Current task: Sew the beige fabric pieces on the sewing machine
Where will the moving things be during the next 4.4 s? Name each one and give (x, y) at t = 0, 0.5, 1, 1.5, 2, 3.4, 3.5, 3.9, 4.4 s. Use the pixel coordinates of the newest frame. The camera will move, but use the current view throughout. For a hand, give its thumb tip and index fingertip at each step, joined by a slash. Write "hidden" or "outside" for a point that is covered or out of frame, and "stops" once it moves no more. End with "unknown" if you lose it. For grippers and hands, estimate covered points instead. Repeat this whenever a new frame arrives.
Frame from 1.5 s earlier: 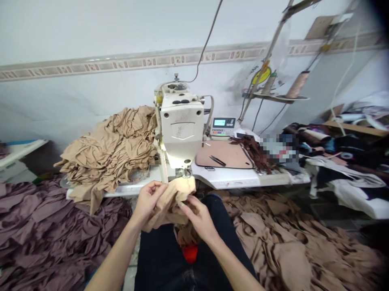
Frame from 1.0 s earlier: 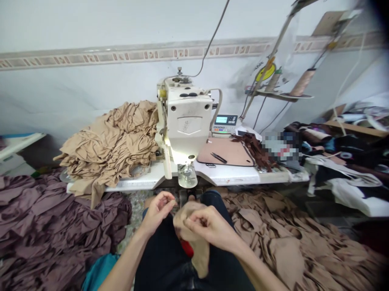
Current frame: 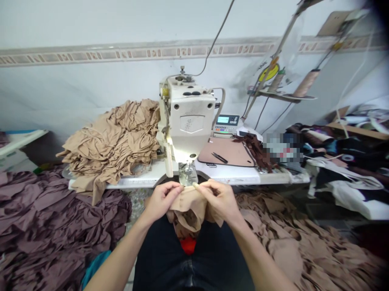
beige fabric piece: (192, 205) (190, 194) (195, 200) (198, 199) hidden hidden hidden hidden hidden
beige fabric piece: hidden hidden hidden hidden (151, 189) (192, 218) (193, 213) (189, 204) (191, 191)
left hand: (181, 188)/(184, 192) (183, 172)/(177, 172) (166, 173)/(167, 175) (132, 153)/(135, 154) (172, 199)/(174, 201) (180, 205)/(186, 207) (180, 200)/(185, 204) (183, 182)/(178, 187) (185, 169)/(178, 168)
right hand: (197, 185)/(197, 193) (200, 172)/(200, 179) (212, 196)/(216, 209) (219, 207)/(217, 211) unknown

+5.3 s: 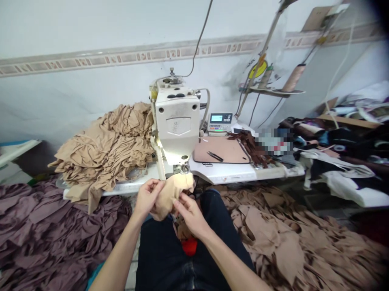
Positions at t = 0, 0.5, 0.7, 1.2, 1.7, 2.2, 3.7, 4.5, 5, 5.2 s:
beige fabric piece: (172, 192) (196, 237) (195, 247) (186, 221) (185, 207) (185, 196) hidden hidden hidden hidden
beige fabric piece: hidden hidden hidden hidden hidden hidden (150, 166) (185, 239) (195, 236) (191, 234)
left hand: (164, 182)/(163, 187) (177, 205)/(177, 210) (192, 226)/(187, 238) (181, 209)/(186, 207) (176, 187)/(177, 191) (177, 172)/(172, 172) (153, 172)/(155, 173) (176, 223)/(179, 216) (188, 224)/(186, 235) (185, 219)/(181, 228)
right hand: (173, 199)/(169, 203) (185, 230)/(191, 242) (189, 235)/(192, 244) (192, 206)/(195, 215) (190, 183)/(192, 188) (193, 171)/(196, 179) unknown

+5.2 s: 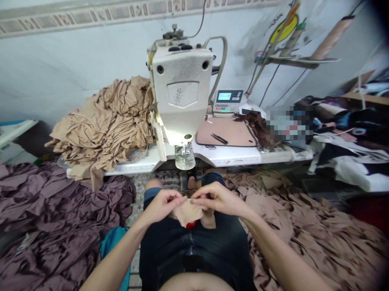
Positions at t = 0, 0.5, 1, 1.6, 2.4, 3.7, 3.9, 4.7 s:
beige fabric piece: (191, 212) (184, 201) (184, 198) (185, 190) (188, 174) (190, 208) (191, 210) (188, 200)
left hand: (186, 198)/(181, 207) (175, 189)/(180, 186) (172, 184)/(177, 179) (175, 172)/(179, 178) (179, 152)/(173, 152) (181, 211)/(172, 215) (178, 203)/(174, 204) (180, 187)/(185, 186)
right hand: (193, 203)/(192, 204) (193, 188)/(197, 196) (193, 181)/(196, 191) (199, 169)/(199, 177) (202, 151)/(204, 160) (190, 185)/(205, 196) (194, 201)/(212, 201) (196, 185)/(199, 193)

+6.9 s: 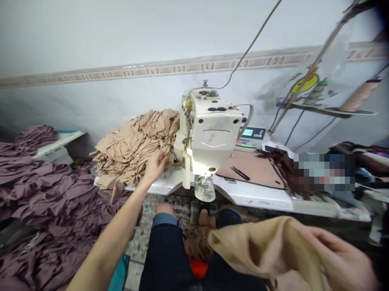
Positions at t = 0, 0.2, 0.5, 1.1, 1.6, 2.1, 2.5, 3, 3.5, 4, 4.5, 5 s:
beige fabric piece: (165, 153) (166, 166) (185, 228) (213, 250) (211, 252) (207, 230) (205, 220) (209, 206) (205, 210) (193, 202) (212, 256) (210, 255)
left hand: (166, 157)/(167, 159) (165, 167)/(163, 169) (190, 208)/(186, 211) (211, 255)/(208, 249) (202, 234)/(200, 234) (193, 211)/(198, 214) (198, 196)/(193, 202) (201, 182)/(195, 178) (192, 184)/(189, 184) (186, 187)/(184, 189) (198, 225)/(197, 224) (205, 237)/(202, 236)

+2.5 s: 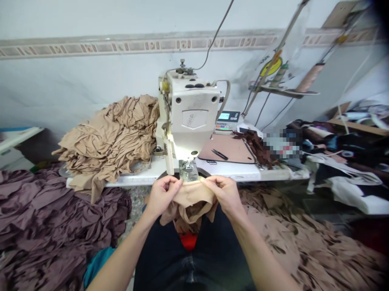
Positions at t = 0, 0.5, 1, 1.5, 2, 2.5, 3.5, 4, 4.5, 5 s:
beige fabric piece: (191, 201) (194, 189) (191, 193) (179, 188) (199, 231) (197, 230) (194, 213) (195, 200) (194, 187) (205, 199)
left hand: (183, 181)/(179, 187) (185, 167)/(179, 165) (176, 171)/(174, 171) (170, 175)/(169, 177) (185, 207)/(184, 207) (192, 216)/(190, 216) (181, 195)/(187, 197) (184, 178)/(178, 182) (183, 165)/(178, 166) (147, 167)/(149, 167)
right hand: (201, 179)/(204, 187) (206, 168)/(206, 175) (206, 177)/(205, 183) (180, 196)/(177, 197) (196, 221)/(211, 230) (201, 213)/(205, 222) (203, 191)/(202, 199) (204, 175)/(206, 183) (205, 169)/(205, 176) (225, 193)/(221, 201)

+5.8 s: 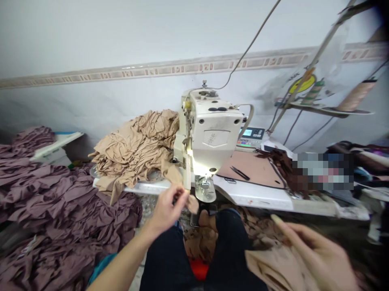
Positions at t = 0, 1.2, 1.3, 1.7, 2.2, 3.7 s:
beige fabric piece: (176, 181) (207, 252) (207, 253) (201, 236) (203, 225) (208, 211)
left hand: (186, 193)/(186, 195) (203, 245)/(205, 244) (202, 238)/(203, 243) (198, 222)/(200, 216) (197, 206)/(199, 208) (200, 187)/(194, 187)
right hand: (270, 231)/(273, 237) (213, 241)/(214, 245) (211, 239)/(213, 244) (211, 220)/(213, 229) (215, 203)/(215, 209) (221, 187)/(221, 197)

